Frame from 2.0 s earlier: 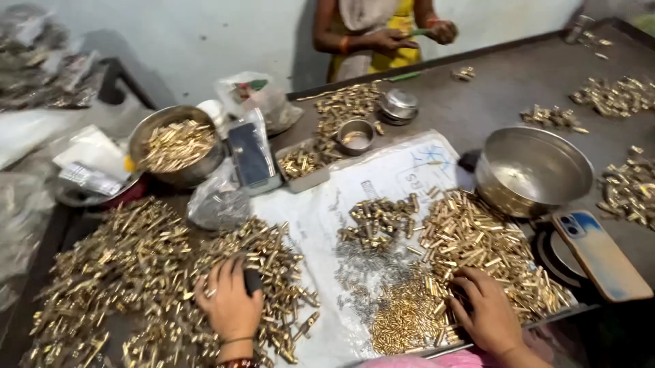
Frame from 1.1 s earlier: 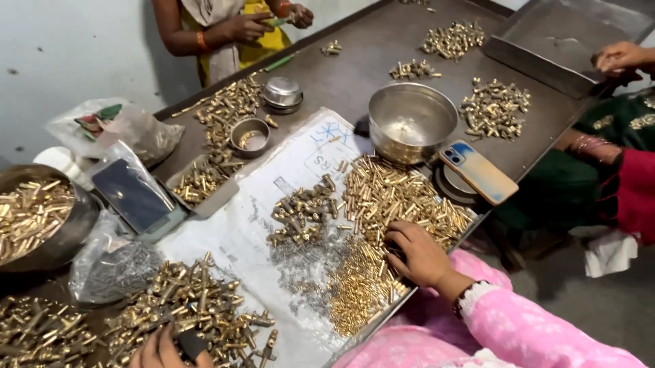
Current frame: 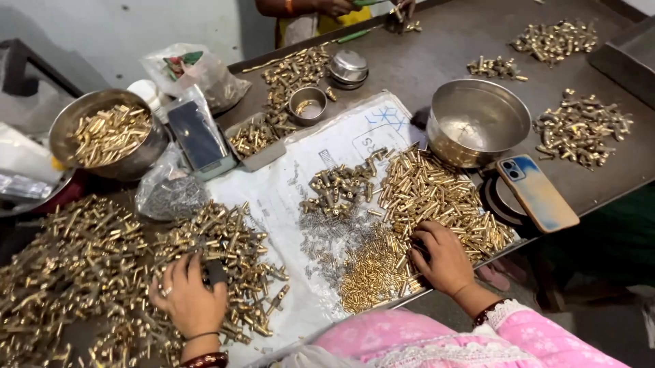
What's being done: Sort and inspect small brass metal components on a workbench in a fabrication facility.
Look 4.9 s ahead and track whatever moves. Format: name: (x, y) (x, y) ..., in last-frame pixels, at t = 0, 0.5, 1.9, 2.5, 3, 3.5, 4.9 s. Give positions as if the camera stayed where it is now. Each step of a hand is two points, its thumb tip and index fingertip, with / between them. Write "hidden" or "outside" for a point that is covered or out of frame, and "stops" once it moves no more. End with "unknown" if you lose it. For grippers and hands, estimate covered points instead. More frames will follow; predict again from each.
handful of brass valve bodies: hidden hidden (323, 264) (337, 260) (356, 276) (324, 275) (358, 260)
left hand: (213, 281)/(195, 258) (239, 328)/(227, 300) (334, 278)/(337, 261) (343, 277)/(348, 257) (364, 293)/(364, 267) (336, 284)/(340, 263) (368, 272)/(370, 255)
right hand: (413, 252)/(418, 233) (418, 249)/(417, 225) (372, 200)/(371, 193) (356, 233)/(346, 229) (374, 268)/(366, 266) (370, 193)/(366, 188) (368, 238)/(358, 234)

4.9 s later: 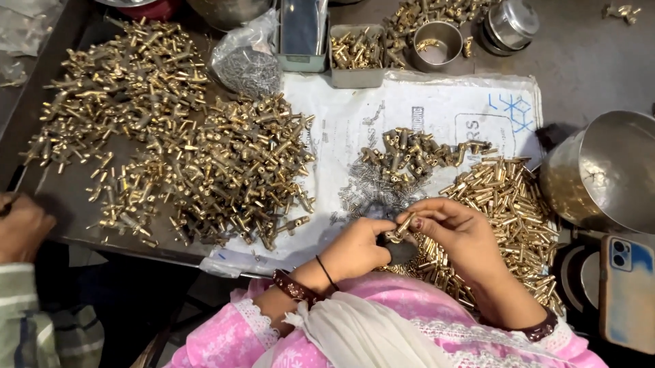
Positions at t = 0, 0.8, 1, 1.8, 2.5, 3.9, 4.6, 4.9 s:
handful of brass valve bodies: (394, 235) (367, 239) (370, 241) (358, 226) (366, 222) (372, 235) (372, 223) (370, 228)
left hand: (397, 253)/(408, 239) (370, 215)/(381, 232) (373, 225)/(387, 237) (360, 201)/(371, 218) (361, 200)/(376, 224) (367, 213)/(384, 218) (364, 204)/(377, 215) (368, 209)/(381, 214)
right hand: (419, 222)/(411, 211) (446, 208)/(439, 198) (439, 208)/(434, 200) (411, 193)/(411, 187) (410, 199)/(405, 194) (388, 227)/(389, 215) stops

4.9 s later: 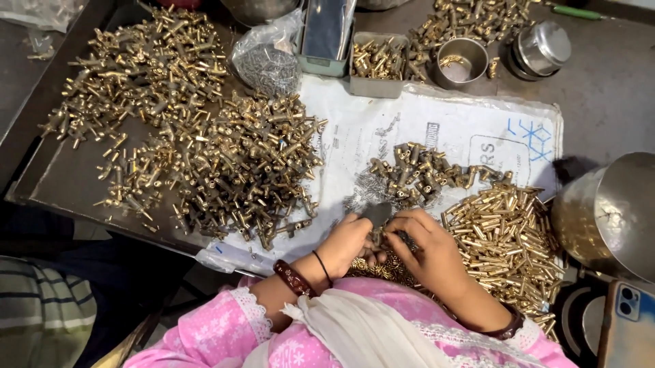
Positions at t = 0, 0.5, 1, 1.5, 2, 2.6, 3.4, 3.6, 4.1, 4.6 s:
handful of brass valve bodies: (375, 239) (371, 243) (368, 219) (372, 216) (373, 223) (377, 228) (366, 248) (351, 238) (351, 232) (360, 242)
left hand: (375, 219)/(387, 226) (371, 226)/(380, 243) (373, 234)/(383, 223) (367, 235)/(378, 218) (372, 245)/(383, 228) (379, 241)/(391, 232) (371, 226)/(381, 244) (353, 215)/(368, 229) (346, 212)/(365, 230) (360, 216)/(373, 228)
right hand: (391, 237)/(393, 226) (442, 194)/(442, 178) (392, 223)/(387, 207) (393, 218)/(389, 211) (399, 217)/(395, 212) (451, 202)/(447, 193) (394, 225)/(388, 208) (387, 235)/(386, 226) (383, 239)/(384, 232) (374, 237)/(374, 227)

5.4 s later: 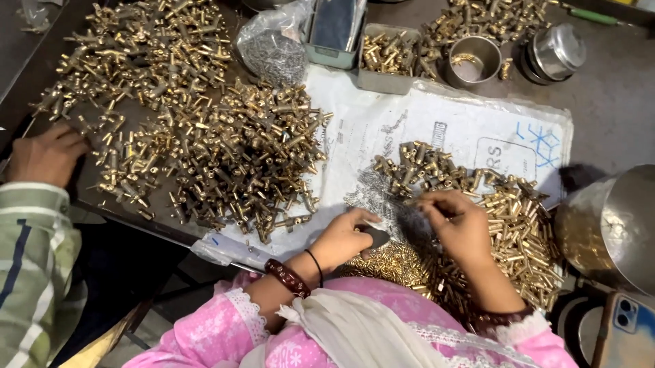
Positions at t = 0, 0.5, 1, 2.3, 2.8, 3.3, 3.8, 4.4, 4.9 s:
handful of brass valve bodies: (366, 226) (365, 236) (376, 230) (382, 232) (382, 231) (387, 248) (358, 258) (335, 226) (336, 243)
left hand: (372, 239)/(381, 223) (374, 247)/(382, 241) (373, 244)/(383, 233) (391, 245)/(397, 239) (388, 246)/(396, 238) (381, 269)/(392, 265) (361, 236)/(371, 245) (328, 199)/(345, 214) (333, 207)/(350, 225)
right hand: (424, 207)/(424, 200) (440, 205)/(444, 198) (419, 219)/(414, 205) (462, 201)/(466, 197) (412, 228)/(407, 221) (402, 254)/(393, 241) (372, 252)/(362, 225) (371, 219)/(371, 214) (377, 223)/(375, 216)

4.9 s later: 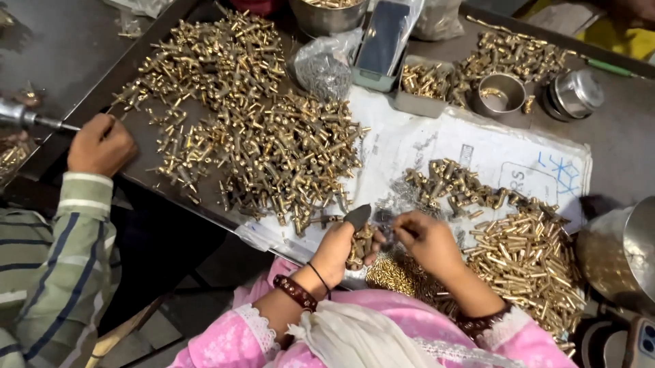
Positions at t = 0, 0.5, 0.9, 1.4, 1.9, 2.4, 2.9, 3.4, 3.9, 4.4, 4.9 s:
handful of brass valve bodies: (360, 245) (366, 245) (367, 250) (364, 220) hidden hidden hidden hidden hidden hidden hidden
handful of brass valve bodies: hidden hidden hidden hidden hidden hidden (395, 202) (378, 202) (398, 214) (399, 213) (392, 203)
left hand: (361, 211)/(375, 230) (365, 227)/(380, 230) (373, 232)/(382, 242) (366, 206)/(375, 210) (314, 148)/(312, 126) (398, 195)/(401, 164) (396, 225)/(396, 194) (383, 215)/(388, 193) (394, 232)/(408, 206) (397, 230)/(407, 211) (396, 218)/(409, 202)
right hand: (399, 234)/(397, 228) (385, 240)/(387, 231) (382, 249)/(385, 241) (422, 207)/(422, 200) (448, 212)/(454, 197) (448, 215)/(451, 203) (418, 212)/(417, 201) (416, 232)/(417, 221) (431, 207)/(429, 188) (417, 213)/(418, 204) (465, 241)/(473, 228)

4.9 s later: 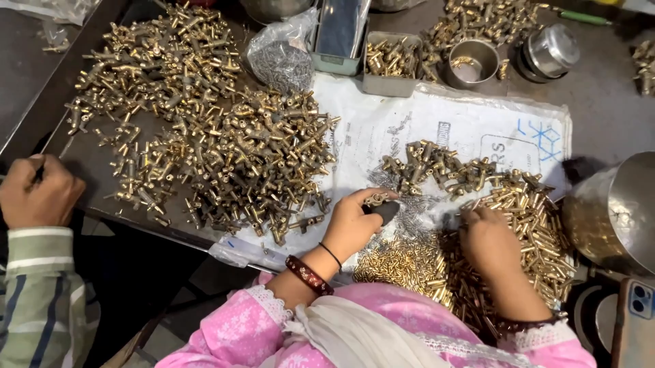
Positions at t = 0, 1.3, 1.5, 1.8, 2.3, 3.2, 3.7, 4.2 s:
handful of brass valve bodies: (378, 199) (396, 226) (392, 231) (375, 216) (365, 206) (387, 216) (392, 215) (394, 215)
left hand: (385, 215)/(395, 197) (397, 240)/(410, 229) (397, 227)/(401, 230) (372, 187)/(389, 213) (363, 174)/(377, 207) (383, 201)/(392, 208) stops
right hand: (458, 225)/(464, 210) (420, 211)/(416, 193) (410, 222)/(408, 193) (401, 240)/(398, 232) (408, 252)/(398, 241) (400, 215)/(406, 206) (405, 217)/(409, 207) (407, 218)/(415, 207)

